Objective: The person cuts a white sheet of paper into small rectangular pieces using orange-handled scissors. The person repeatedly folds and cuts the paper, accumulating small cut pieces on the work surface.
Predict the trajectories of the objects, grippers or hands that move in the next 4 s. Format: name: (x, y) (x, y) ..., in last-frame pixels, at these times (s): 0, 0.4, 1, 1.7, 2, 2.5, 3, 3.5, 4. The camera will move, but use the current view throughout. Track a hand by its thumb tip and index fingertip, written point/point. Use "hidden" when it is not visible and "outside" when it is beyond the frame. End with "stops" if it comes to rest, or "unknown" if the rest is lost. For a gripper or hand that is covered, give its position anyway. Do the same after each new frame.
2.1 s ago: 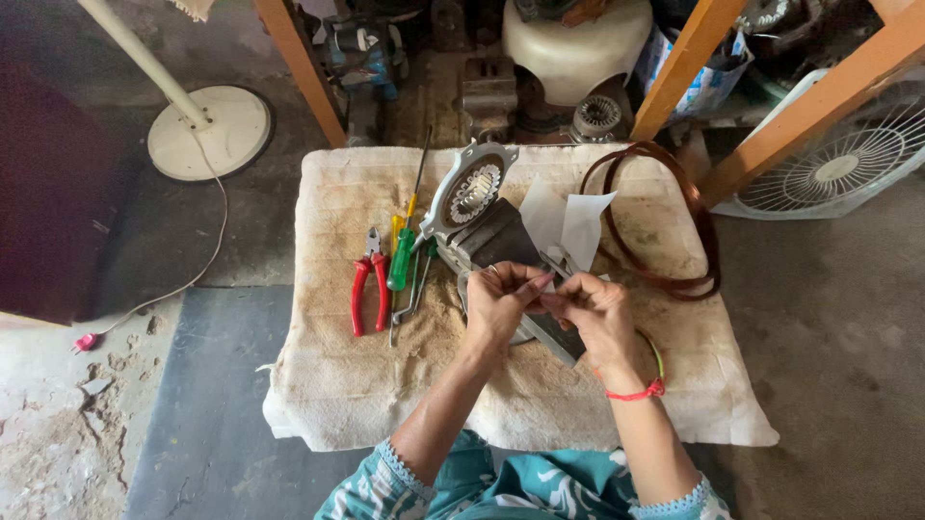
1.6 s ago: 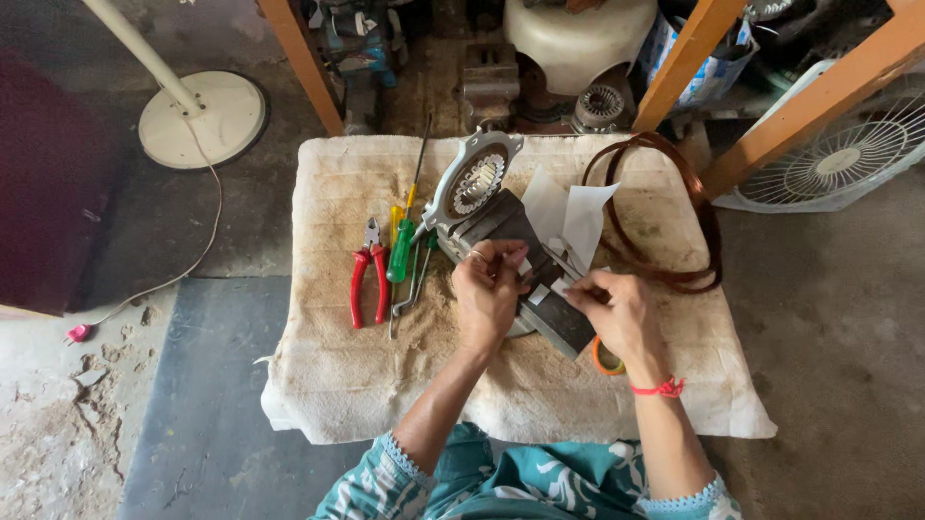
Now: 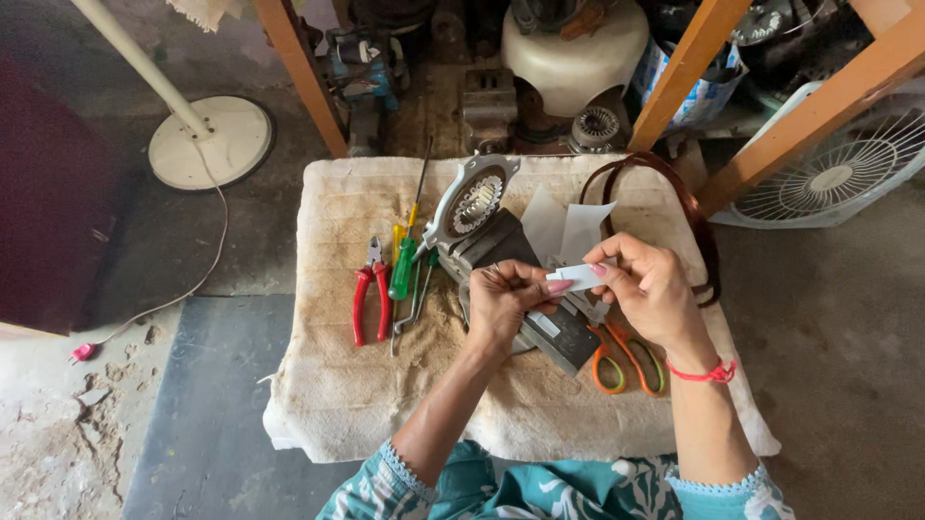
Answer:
orange-handled scissors: (603, 328) (603, 328) (600, 326) (604, 355) (617, 347) (587, 326) stops
white paper strip: (581, 276) (576, 277) (573, 260) (562, 255) (565, 252) (583, 259) (589, 261) stops
small white paper rectangle: (554, 276) (556, 274) (548, 265) (540, 262) (543, 259) (557, 265) stops
left hand: (554, 281)/(548, 280) (552, 280)/(550, 277) (551, 268)/(540, 271) (537, 264)/(532, 262) (535, 266)/(532, 262) (549, 271)/(546, 269) (555, 270)/(553, 269) stops
right hand: (593, 266)/(587, 264) (584, 265)/(580, 262) (610, 368)/(625, 343) (627, 417)/(611, 368) (631, 407)/(614, 378) (615, 374)/(586, 354) (610, 363)/(588, 360) (612, 368)/(593, 362) (611, 371)/(600, 366)

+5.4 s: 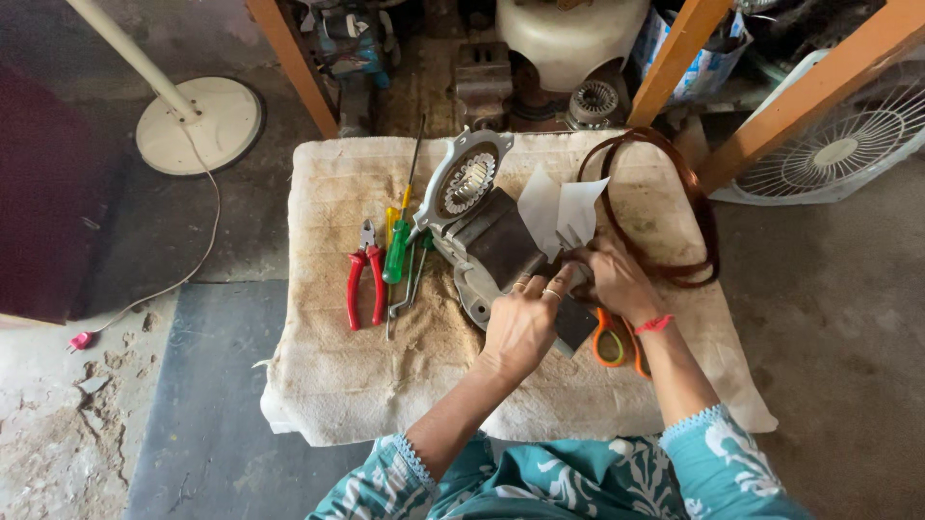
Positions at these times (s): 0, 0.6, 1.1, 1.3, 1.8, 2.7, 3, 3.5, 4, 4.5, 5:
orange-handled scissors: (603, 313) (603, 313) (603, 313) (603, 313) (603, 313) (608, 299) (612, 298) (609, 298) (591, 328) (575, 312) (574, 301)
white paper strip: hidden hidden hidden (579, 252) (574, 265) (571, 250) (566, 248) (563, 243) (559, 238) (571, 241) (576, 240)
small white paper rectangle: hidden hidden (534, 257) (548, 256) (558, 261) (551, 250) (544, 248) (540, 243) hidden hidden hidden
left hand: (544, 306)/(563, 272) (546, 295)/(549, 276) (534, 255)/(529, 248) (547, 259)/(544, 254) (554, 263)/(553, 265) (549, 250)/(549, 254) (544, 246)/(543, 252) (539, 242)/(538, 249) (537, 235)/(538, 244) (548, 237)/(548, 250) (550, 245)/(550, 249)
right hand: (582, 284)/(569, 249) (611, 280)/(607, 247) (573, 274)/(586, 268) (582, 265)/(587, 257) (586, 259)/(586, 251) (590, 335)/(612, 315) (590, 344)/(618, 319) (601, 342)/(632, 310) (600, 402)/(608, 343) (594, 376)/(582, 348) (594, 356)/(580, 347)

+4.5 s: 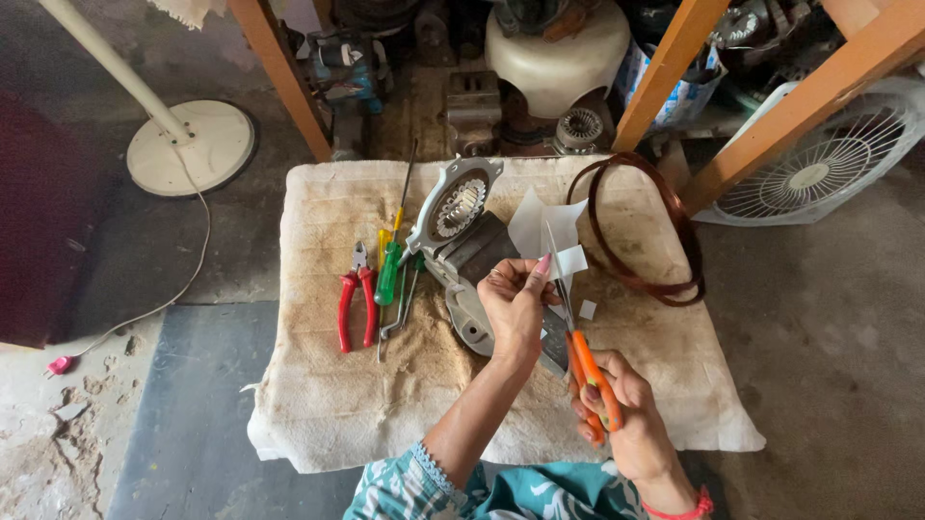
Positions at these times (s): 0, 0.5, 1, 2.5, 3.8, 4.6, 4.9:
orange-handled scissors: (572, 331) (571, 319) (580, 322) (607, 308) (602, 322) stops
left hand: (545, 257)/(545, 270) (548, 265)/(547, 269) (560, 263)/(558, 272) (540, 316)/(550, 298) (541, 273)/(543, 275) (548, 274)/(546, 276) (550, 275)/(555, 278)
right hand: (591, 394)/(579, 366) (591, 374)/(577, 365) (590, 369)/(582, 368) (623, 348)/(636, 337) (577, 272)/(577, 263) (568, 284)/(570, 271) (572, 286)/(576, 272)

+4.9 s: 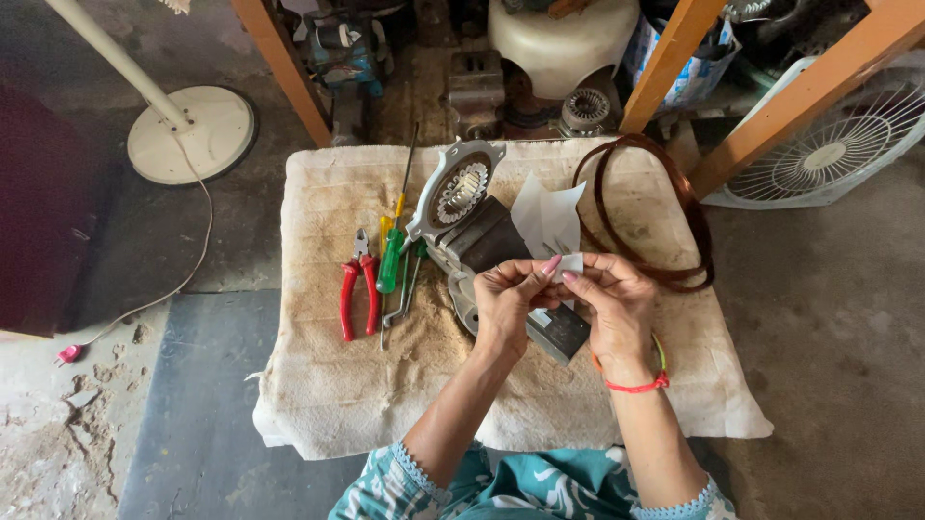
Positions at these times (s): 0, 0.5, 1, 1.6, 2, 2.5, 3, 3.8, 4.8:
white paper strip: (569, 266) (570, 266) (570, 268) (561, 264) (557, 259) (555, 250) (575, 256) hidden hidden
small white paper rectangle: (556, 266) (560, 264) (559, 267) (550, 261) (545, 257) (544, 247) (563, 254) (565, 256) (548, 252)
left hand: (548, 264)/(553, 267) (554, 270)/(555, 272) (555, 270)/(555, 273) (547, 260)/(547, 266) (546, 256)/(544, 260) (542, 246)/(541, 254) (560, 253)/(559, 260) (562, 250)/(561, 257) (551, 255)/(551, 268)
right hand: (571, 275)/(575, 261) (571, 277)/(577, 261) (569, 278)/(580, 262) (607, 303)/(622, 278) (607, 359)/(630, 315) (610, 388)/(604, 349) (621, 367)/(590, 345) (609, 367)/(592, 364) (624, 342)/(626, 327)

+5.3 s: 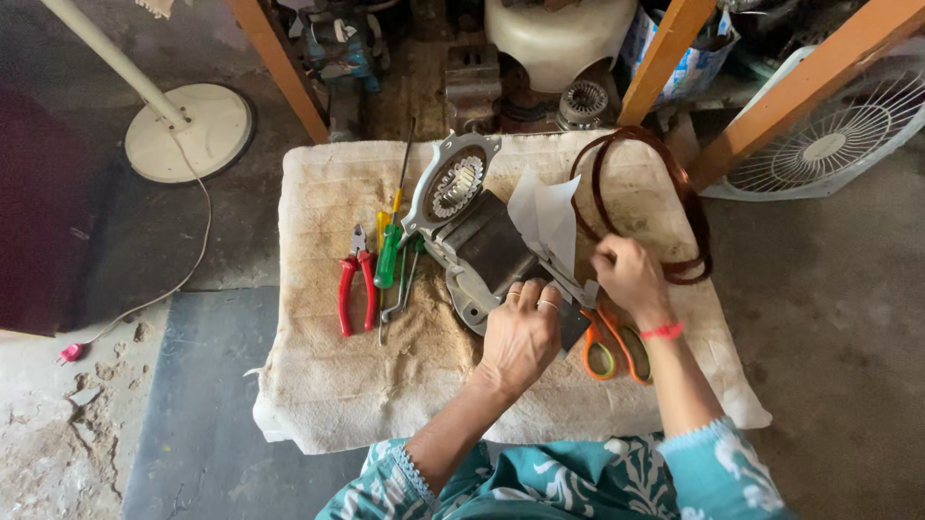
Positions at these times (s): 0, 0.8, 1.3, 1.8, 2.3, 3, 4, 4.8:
orange-handled scissors: (593, 311) (593, 311) (593, 311) (593, 311) (595, 313) (603, 303) (614, 283) (597, 311)
left hand: (546, 311)/(550, 296) (547, 316)/(555, 307) (563, 282)/(561, 269) (559, 277)/(561, 279) (553, 258)/(552, 260) (564, 281)/(555, 276) (557, 254)/(559, 252) (570, 255)/(573, 250)
right hand: (596, 260)/(595, 252) (570, 245)/(555, 243) (580, 267)/(576, 261) (580, 272)/(580, 267) (591, 347)/(614, 327) (650, 360)/(646, 314) (611, 334)/(637, 292) (589, 364)/(605, 325)

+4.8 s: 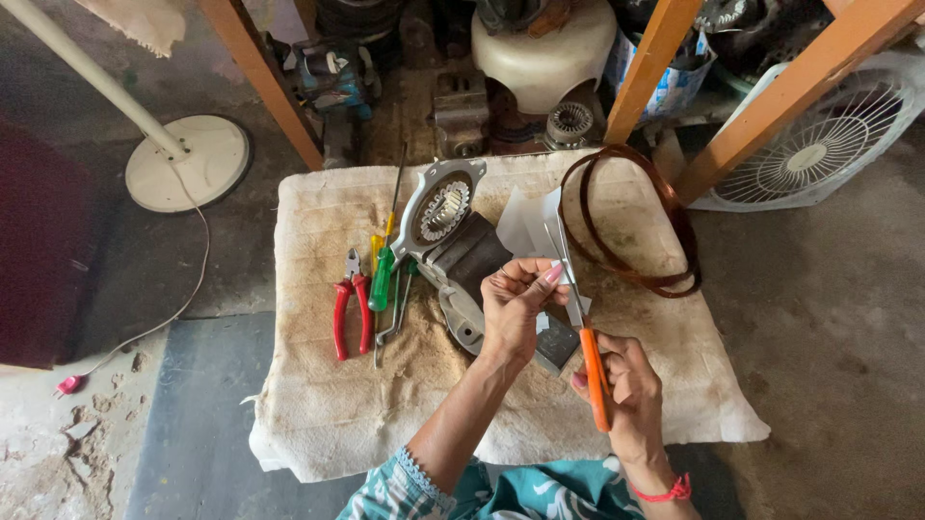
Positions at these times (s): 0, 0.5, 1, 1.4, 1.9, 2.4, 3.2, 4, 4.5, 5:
white paper strip: (562, 272) (560, 274) (555, 270) (558, 275) (504, 285) (506, 355) (512, 347) (513, 353) stops
bunch of small white paper pieces: (542, 322) (542, 322) (542, 322) (542, 322) (542, 322) (528, 314) (527, 306) (513, 322) (508, 328) (502, 352)
left hand: (554, 272)/(557, 267) (551, 273)/(554, 267) (546, 267)/(549, 264) (548, 270)/(551, 267) (499, 283)/(500, 284) (501, 351)/(502, 355) (495, 336)/(506, 339) (482, 340)/(506, 344) (483, 345)/(509, 345) (483, 338)/(509, 336)
right hand: (578, 379)/(593, 339) (578, 381)/(588, 344) (579, 385)/(589, 345) (579, 380)/(590, 343) (613, 347)/(621, 319) (517, 326)/(531, 299) (519, 310)/(534, 303) (524, 321)/(524, 308) (537, 351)/(512, 315) (534, 368)/(504, 330)

